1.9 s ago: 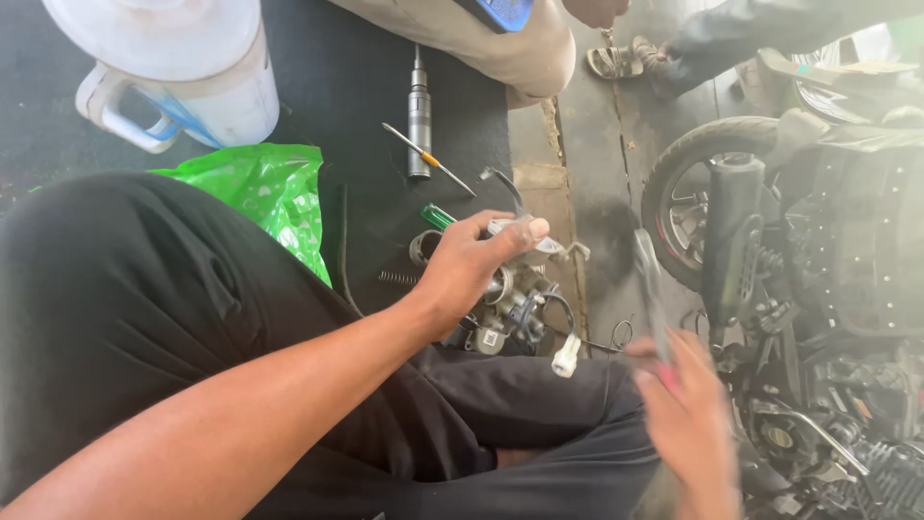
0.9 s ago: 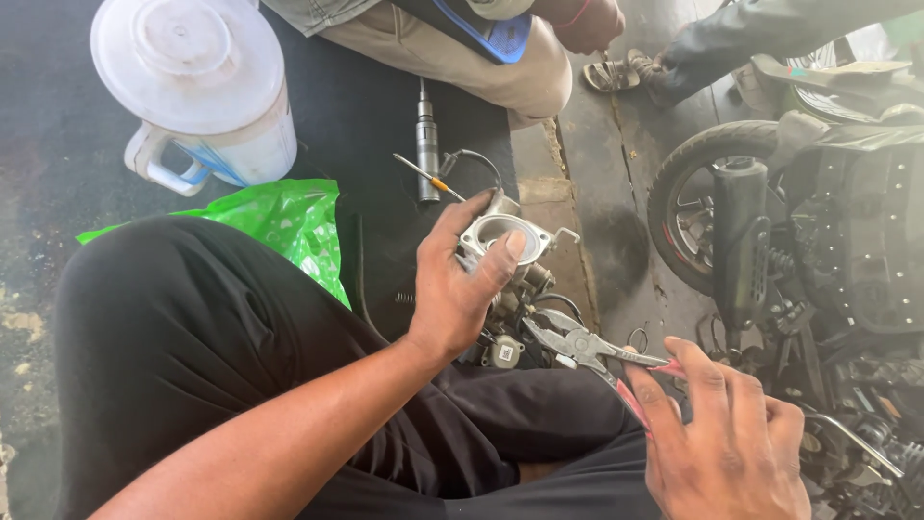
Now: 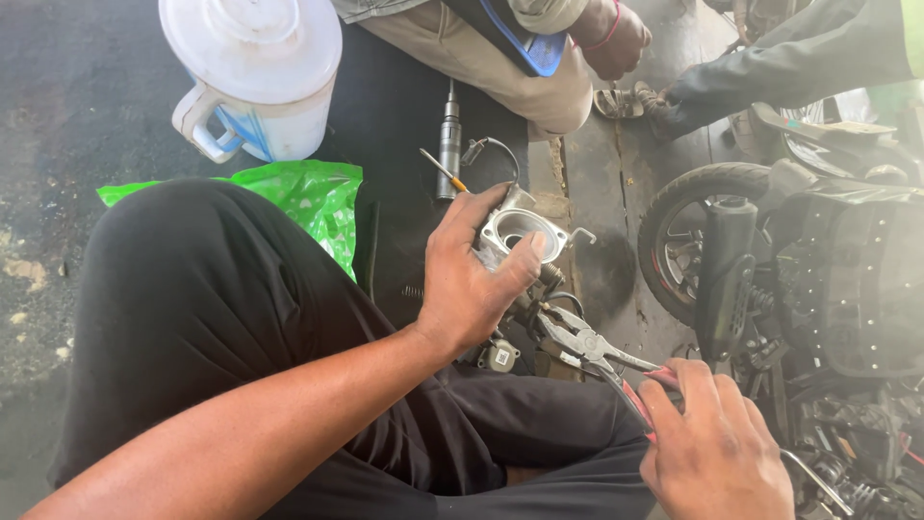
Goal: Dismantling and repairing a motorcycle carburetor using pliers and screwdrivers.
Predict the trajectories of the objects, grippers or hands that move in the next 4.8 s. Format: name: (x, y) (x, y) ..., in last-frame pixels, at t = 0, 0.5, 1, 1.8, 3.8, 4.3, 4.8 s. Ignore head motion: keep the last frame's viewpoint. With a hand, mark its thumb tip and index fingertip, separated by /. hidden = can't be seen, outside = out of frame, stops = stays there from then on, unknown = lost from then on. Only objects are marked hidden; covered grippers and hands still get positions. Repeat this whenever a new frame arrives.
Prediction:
metal carburetor body: (520, 264) (531, 268) (533, 269) (523, 262) (538, 283) (533, 242) (522, 238)
left hand: (541, 246)/(508, 190) (554, 246)/(511, 194) (559, 249)/(512, 197) (550, 248)/(502, 188) (541, 214)/(555, 234) (565, 205)/(506, 188) (554, 198)/(496, 200)
right hand: (662, 442)/(648, 383) (662, 434)/(634, 372) (670, 430)/(650, 373) (683, 418)/(645, 319) (637, 511)/(635, 492) (587, 291)/(586, 273) (545, 293)/(557, 269)

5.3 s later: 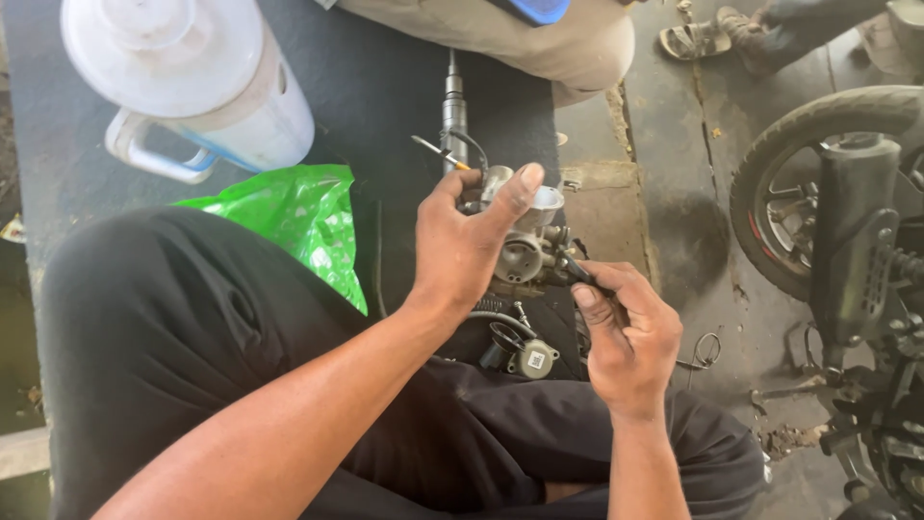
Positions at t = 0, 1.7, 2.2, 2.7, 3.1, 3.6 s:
metal carburetor body: (520, 231) (535, 274) (541, 276) (535, 279) (516, 259) (507, 258)
red-handled pliers: hidden hidden (745, 464) (666, 377) (639, 356) (643, 350)
left hand: (534, 177)/(502, 186) (506, 187)/(557, 215) (531, 206)/(558, 215) (525, 220)/(548, 216) (497, 213)/(507, 195) (492, 212)/(493, 185)
right hand: (576, 285)/(579, 268) outside outside/(797, 496) (765, 493)/(719, 399) (723, 459)/(693, 374) (731, 438)/(711, 385)

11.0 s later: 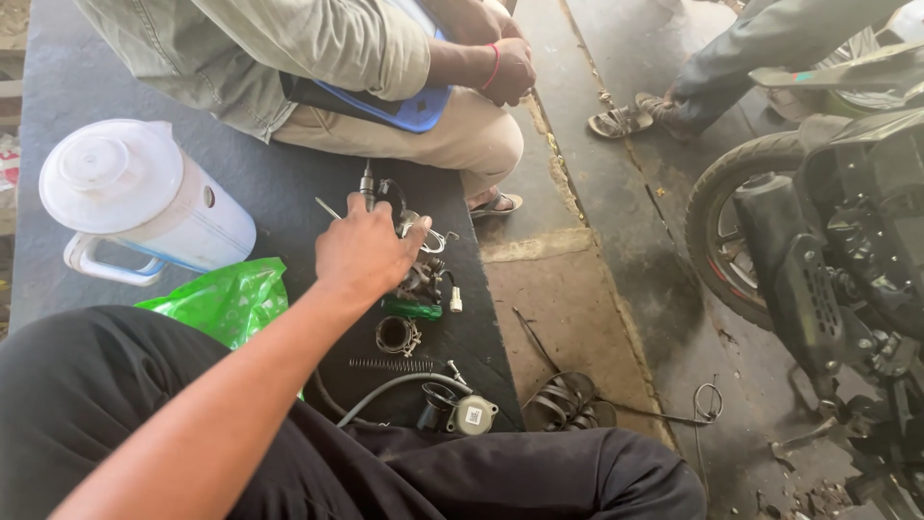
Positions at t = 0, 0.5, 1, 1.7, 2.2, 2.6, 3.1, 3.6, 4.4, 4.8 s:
metal carburetor body: (414, 257) (426, 274) (424, 270) (422, 278) (411, 262) (411, 262) (411, 262) (411, 262) (439, 261) (455, 267)
black diaphragm slide with needle: (435, 407) (435, 407) (435, 407) (445, 422) (493, 334) (467, 344) (476, 347) (497, 356) (527, 325) (502, 254)
thin orange screwdriver: (329, 209) (329, 209) (329, 209) (329, 209) (329, 209) (329, 209) (329, 209) (329, 209) (329, 209) (377, 220)
left hand: (425, 226)/(382, 226) (450, 319)/(431, 253) (412, 217)/(407, 224) (436, 274)/(402, 264) (477, 397)/(496, 355) (473, 369)/(470, 356) (484, 353)/(476, 341) (457, 297)/(436, 313) (462, 294)/(419, 220) (451, 302)/(440, 209)

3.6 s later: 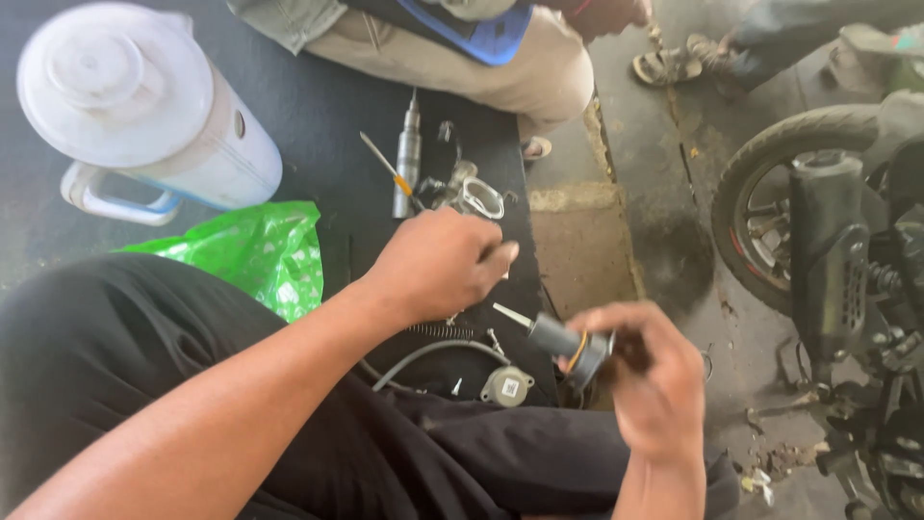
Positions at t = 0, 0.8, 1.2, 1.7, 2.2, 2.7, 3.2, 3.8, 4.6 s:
metal carburetor body: (469, 204) (479, 211) (501, 223) (493, 240) (495, 240) (499, 236) stops
black diaphragm slide with needle: (569, 348) (599, 313) (606, 234) (520, 242) (508, 245) (505, 239) (510, 236) stops
thin orange screwdriver: (400, 182) (400, 182) (423, 156) (491, 145) stops
left hand: (508, 262)/(478, 275) (501, 253)/(461, 158) (489, 261)/(495, 151) (475, 261)/(518, 187) (476, 266)/(516, 189) (484, 264)/(520, 181) (481, 264)/(521, 181) (487, 263)/(522, 183) (484, 256)/(522, 181)
right hand: (589, 348)/(595, 327) (621, 303)/(611, 286) (631, 228)/(629, 202) (541, 238)/(523, 237) (517, 232)/(505, 231) (522, 224)/(519, 204) (525, 244)/(538, 217) (516, 235)/(530, 234) (505, 258)/(512, 241)

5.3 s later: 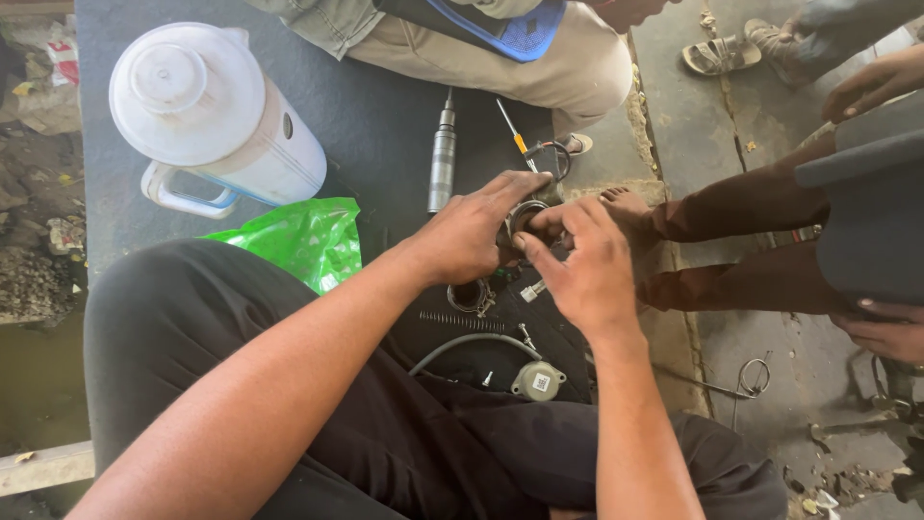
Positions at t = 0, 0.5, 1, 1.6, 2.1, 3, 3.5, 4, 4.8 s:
metal carburetor body: (523, 227) (521, 230) (521, 232) (523, 228) (521, 222) (515, 233) (540, 212) (542, 208) (547, 218)
black diaphragm slide with needle: (530, 222) (527, 226) (526, 227) (528, 224) (524, 216) (515, 230) (538, 208) (539, 201) (548, 214)
left hand: (521, 254)/(546, 176) (518, 263)/(546, 173) (517, 262)/(544, 170) (515, 261)/(541, 165) (513, 258)/(535, 158) (506, 253)/(519, 181) (527, 236)/(537, 152) (540, 233)/(528, 170) (553, 248)/(541, 185)
right hand: (525, 240)/(539, 226) (535, 237)/(532, 210) (528, 247)/(518, 224) (556, 243)/(524, 201) (552, 243)/(509, 208) (546, 298)/(558, 225) (567, 254)/(590, 206) (571, 236)/(589, 206) (567, 234)/(576, 220)

